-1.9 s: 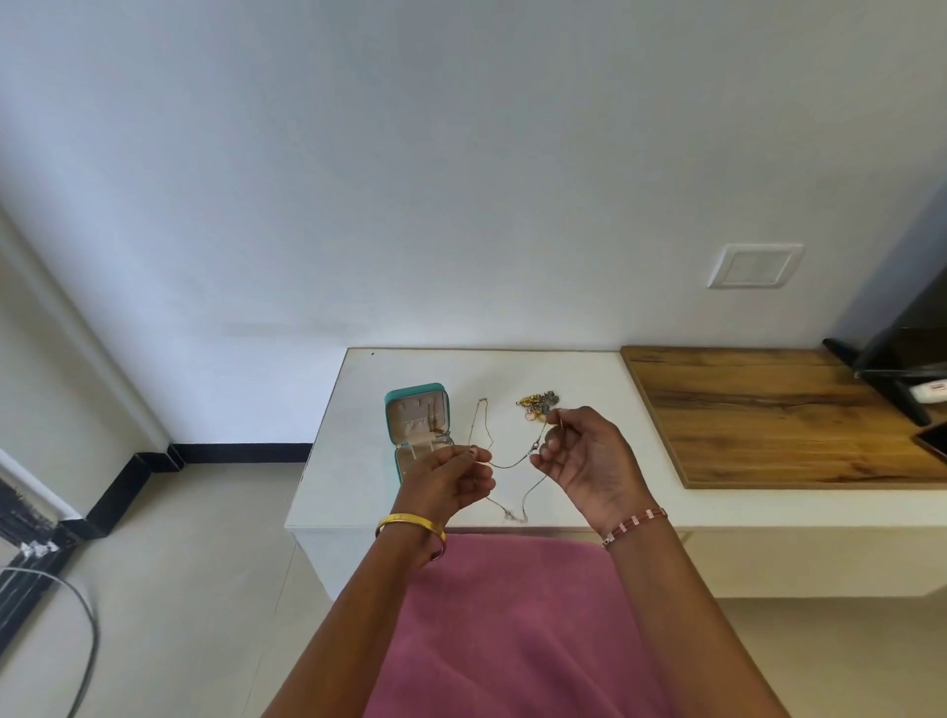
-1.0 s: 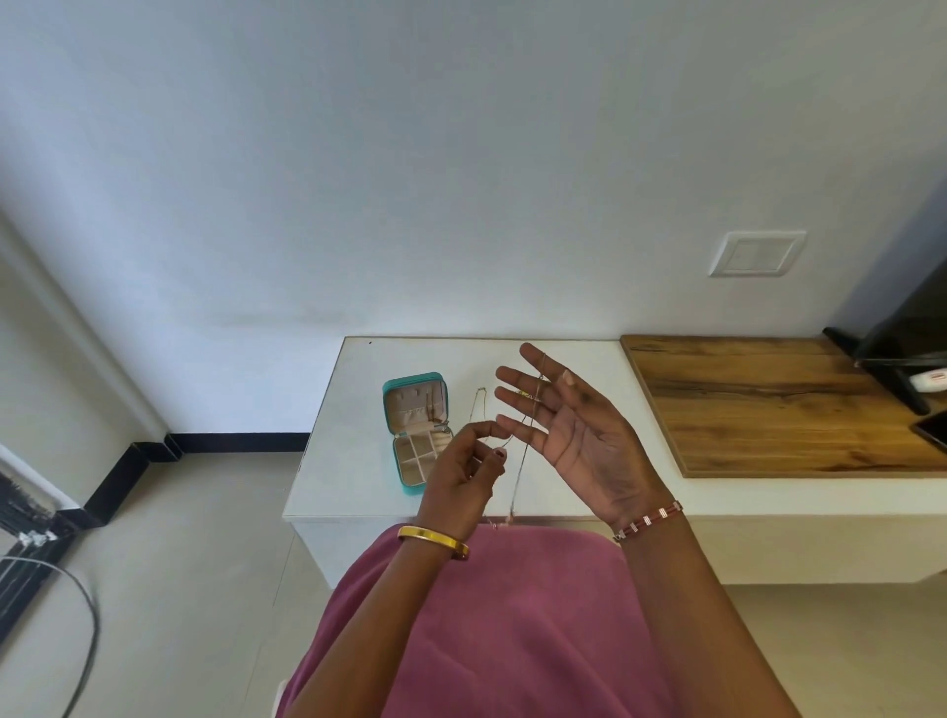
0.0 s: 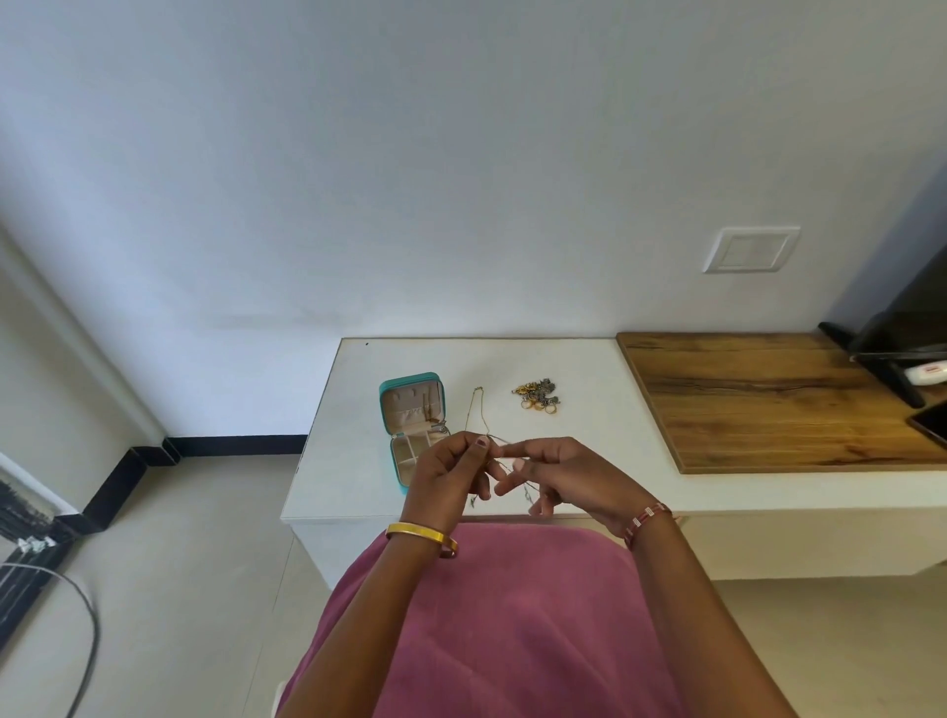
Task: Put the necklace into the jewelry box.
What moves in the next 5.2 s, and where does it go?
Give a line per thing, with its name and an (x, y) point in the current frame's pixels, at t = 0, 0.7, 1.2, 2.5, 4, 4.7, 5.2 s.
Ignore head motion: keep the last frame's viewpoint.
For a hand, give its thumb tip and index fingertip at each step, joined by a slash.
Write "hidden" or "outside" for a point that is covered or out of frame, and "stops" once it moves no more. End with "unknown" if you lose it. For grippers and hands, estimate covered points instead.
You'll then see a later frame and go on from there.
rose-gold charm necklace: (506, 477) (499, 499) (509, 503) (463, 498) (407, 408) (418, 414) (420, 415)
left hand: (480, 438)/(503, 453) (472, 459)/(492, 465) (493, 457)/(514, 473) (450, 443)/(464, 452) (388, 412)/(382, 392) stops
right hand: (512, 463)/(490, 450) (503, 463)/(499, 476) (509, 455)/(502, 475) (476, 457)/(474, 459) (407, 393)/(406, 390) (421, 384)/(423, 383) (421, 391)/(422, 387)

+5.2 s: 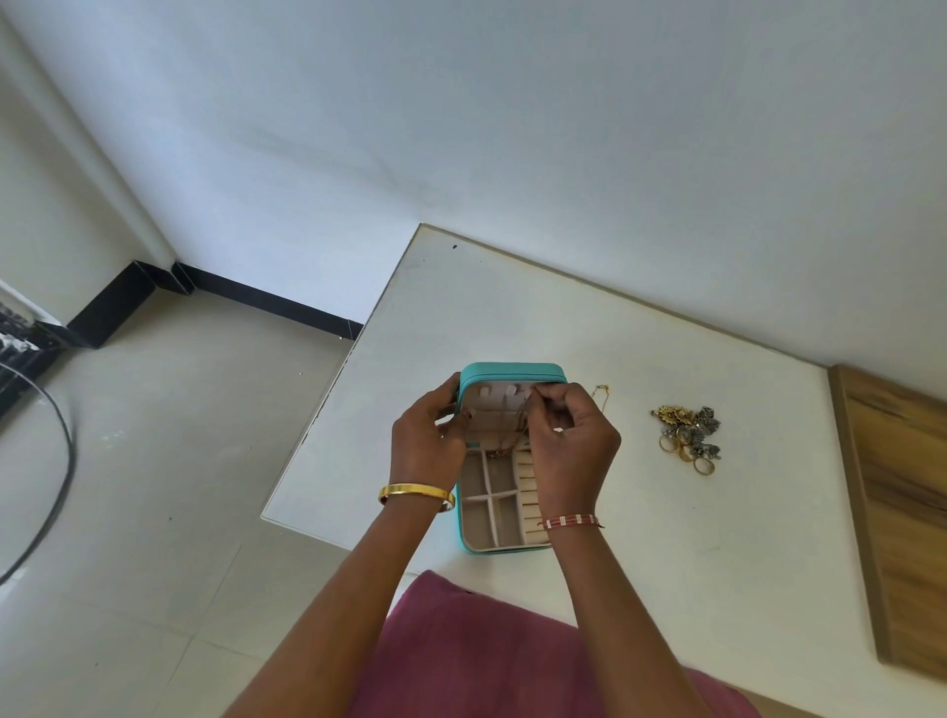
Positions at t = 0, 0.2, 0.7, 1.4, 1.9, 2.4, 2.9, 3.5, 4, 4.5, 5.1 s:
gold heart pendant necklace: (601, 397) (601, 397) (601, 397) (601, 397) (601, 397) (601, 397) (601, 397) (586, 462) (604, 489) (644, 600) (687, 641)
left hand: (460, 411)/(459, 369) (461, 411)/(460, 369) (458, 412)/(457, 370) (460, 418)/(456, 375) (467, 412)/(460, 370) (469, 443)/(443, 392) (507, 525)/(516, 500) (505, 548)/(535, 516) (522, 553)/(540, 513) (718, 600)/(727, 552) outside/(824, 712)
right hand: (532, 393)/(535, 386) (528, 394)/(530, 383) (512, 388)/(518, 377) (522, 387)/(528, 378) (569, 432)/(567, 420) (611, 480)/(608, 475) (590, 540)/(589, 513) (582, 535)/(587, 532) (633, 566)/(619, 546) (756, 618)/(737, 612) outside

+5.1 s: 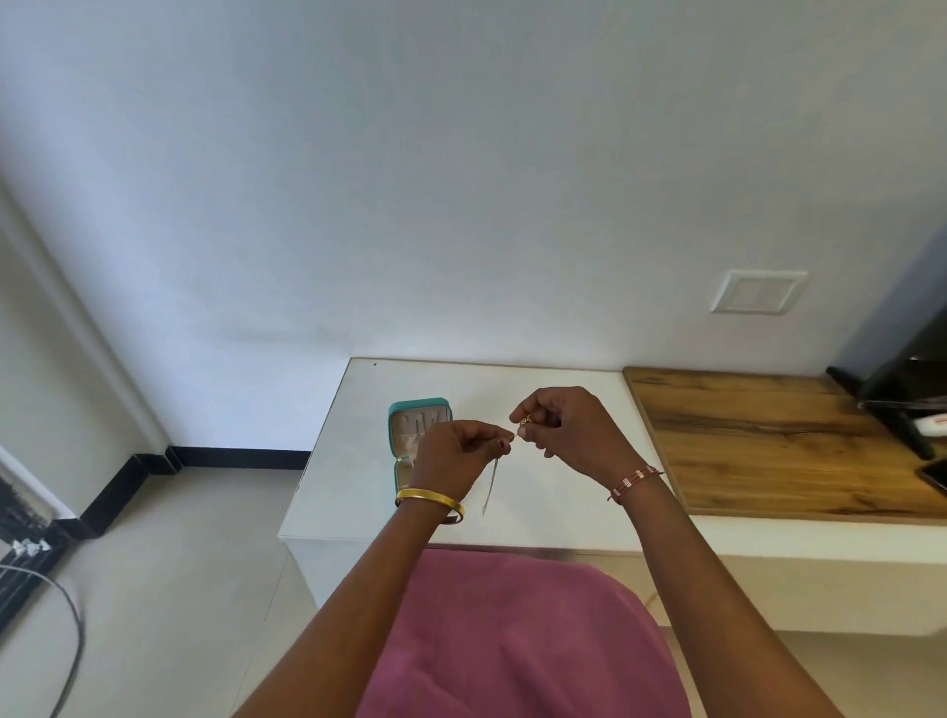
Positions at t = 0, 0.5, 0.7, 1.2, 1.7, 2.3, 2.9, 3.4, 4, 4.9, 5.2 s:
gold heart pendant necklace: (496, 466) (519, 458) (507, 466) (513, 471) (488, 478) (485, 501) (508, 456) (505, 461) (505, 468) (499, 459) (500, 470)
left hand: (499, 437)/(505, 431) (499, 431)/(506, 426) (506, 432)/(510, 426) (502, 448)/(517, 442) (484, 431)/(491, 429) (485, 443)/(498, 460) (487, 458)/(499, 469) (462, 460)/(470, 465) (444, 418)/(455, 442) (460, 433)/(457, 472) (465, 424)/(464, 463)
right hand: (522, 429)/(512, 424) (520, 424)/(503, 418) (519, 423)/(501, 416) (520, 424)/(502, 415) (518, 431)/(502, 428) (513, 432)/(504, 435) (553, 402)/(546, 399) (569, 415)/(564, 408) (554, 468)/(541, 461) (532, 437)/(526, 457) (516, 442)/(519, 483)

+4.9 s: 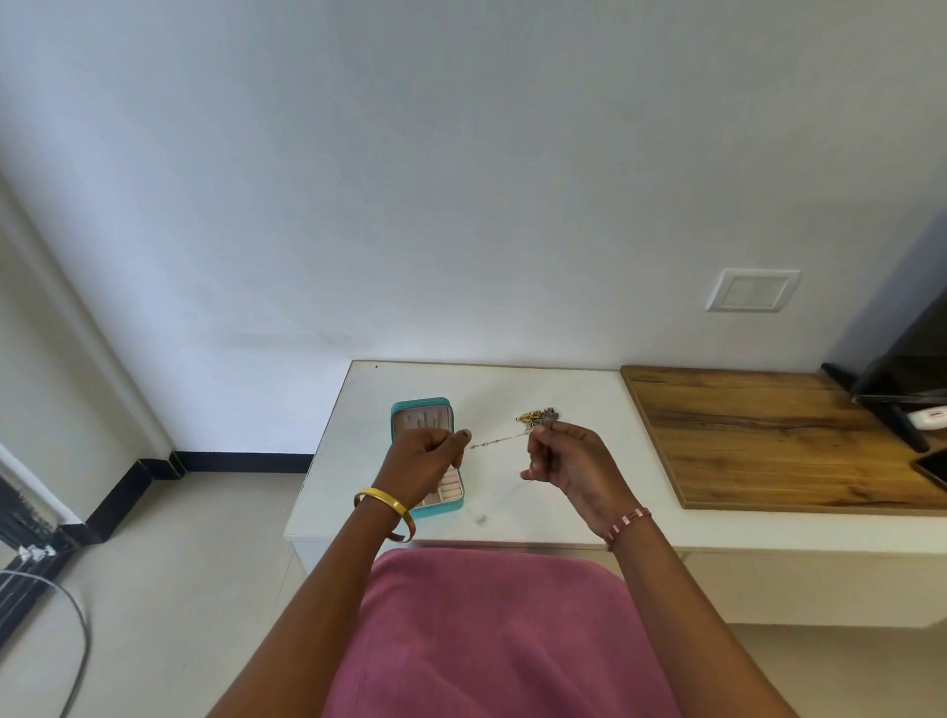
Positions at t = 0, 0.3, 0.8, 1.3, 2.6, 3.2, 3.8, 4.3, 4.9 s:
gold heart pendant necklace: (500, 452) (501, 462) (504, 463) (516, 459) (493, 497) (498, 492) (511, 499) (492, 473) (486, 484)
left hand: (462, 427)/(460, 465) (466, 419)/(466, 456) (463, 427)/(474, 456) (478, 466)/(499, 454) (492, 444)/(507, 455) (481, 452)/(497, 459) (480, 447)/(500, 477) (447, 429)/(451, 452) (466, 446)/(479, 464)
right hand: (532, 431)/(526, 449) (517, 435)/(519, 474) (536, 429)/(532, 448) (567, 394)/(515, 376) (501, 473)/(488, 462) (508, 466)/(505, 475) (506, 460)/(498, 471) (507, 455)/(522, 480) (502, 459)/(508, 468)

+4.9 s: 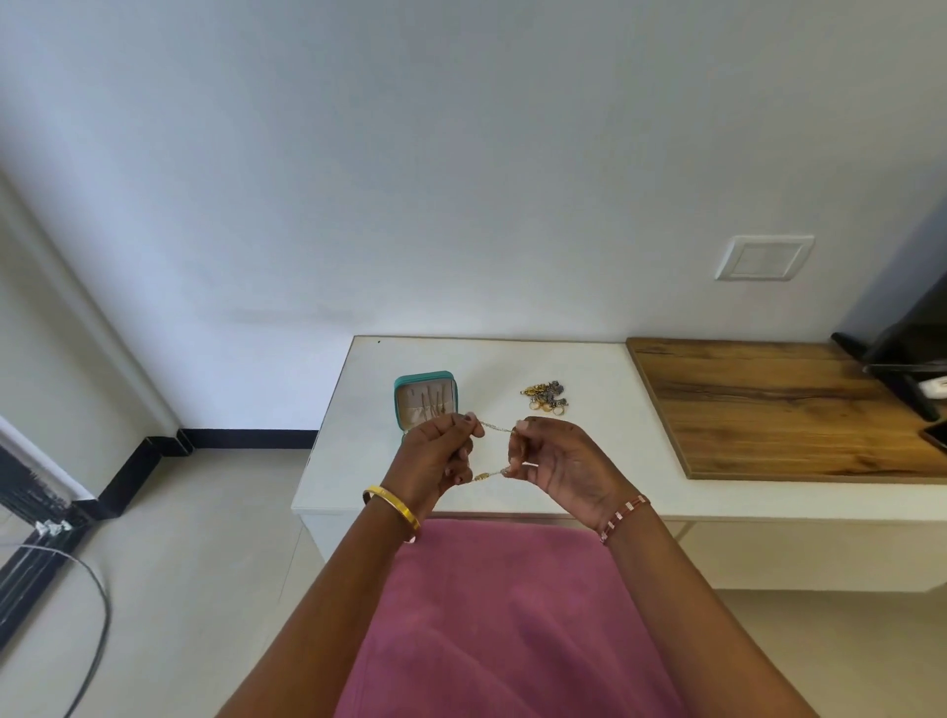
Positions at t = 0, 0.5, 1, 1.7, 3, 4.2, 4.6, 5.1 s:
gold heart pendant necklace: (491, 456) (460, 452) (429, 436) (410, 415) (420, 414) (450, 376) stops
teal jewelry box: (428, 422) (428, 422) (428, 422) (428, 422) (428, 422) (435, 428) (458, 405) (464, 393)
left hand: (471, 418)/(484, 436) (449, 418)/(464, 434) (409, 414)/(418, 417) (402, 426)/(394, 399) (400, 431)/(397, 406) (406, 462)/(410, 446) (428, 438)/(430, 422) (432, 423)/(432, 413)
right hand: (507, 430)/(514, 439) (475, 424)/(471, 424) (437, 412)/(435, 412) (407, 394)/(404, 394) (416, 399)/(420, 393) (469, 453)/(469, 447) (486, 429)/(488, 426) (496, 417)/(495, 417)

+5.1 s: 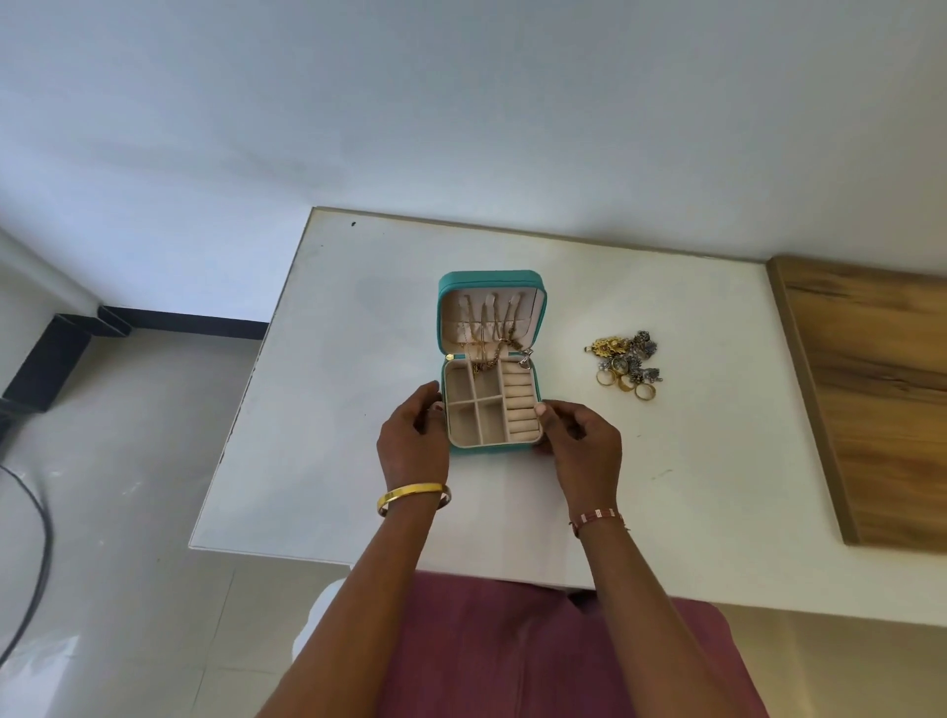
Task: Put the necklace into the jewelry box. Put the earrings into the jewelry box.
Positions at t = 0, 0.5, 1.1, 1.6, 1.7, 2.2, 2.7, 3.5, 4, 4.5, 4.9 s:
silver dangling earring: (645, 375) (645, 375) (618, 392) (617, 404) (619, 403) (643, 413) (658, 476) outside outside outside outside
gold ring: (645, 391) (644, 391) (628, 425) (613, 454) (613, 454) (613, 454) (613, 454) hidden hidden hidden hidden
left hand: (431, 404)/(433, 381) (542, 431)/(563, 419) (581, 440)/(592, 415) (562, 458)/(571, 434) (562, 462)/(573, 437) (569, 473)/(578, 442) (606, 478)/(622, 428) outside outside outside/(558, 645) outside/(547, 658)
right hand: (541, 403)/(540, 400) (645, 398)/(640, 393) (614, 404)/(615, 389) (629, 414)/(639, 385) (619, 409)/(625, 387) (640, 413)/(647, 415) (671, 455)/(675, 453) (668, 712)/(659, 680) outside outside outside/(565, 703)

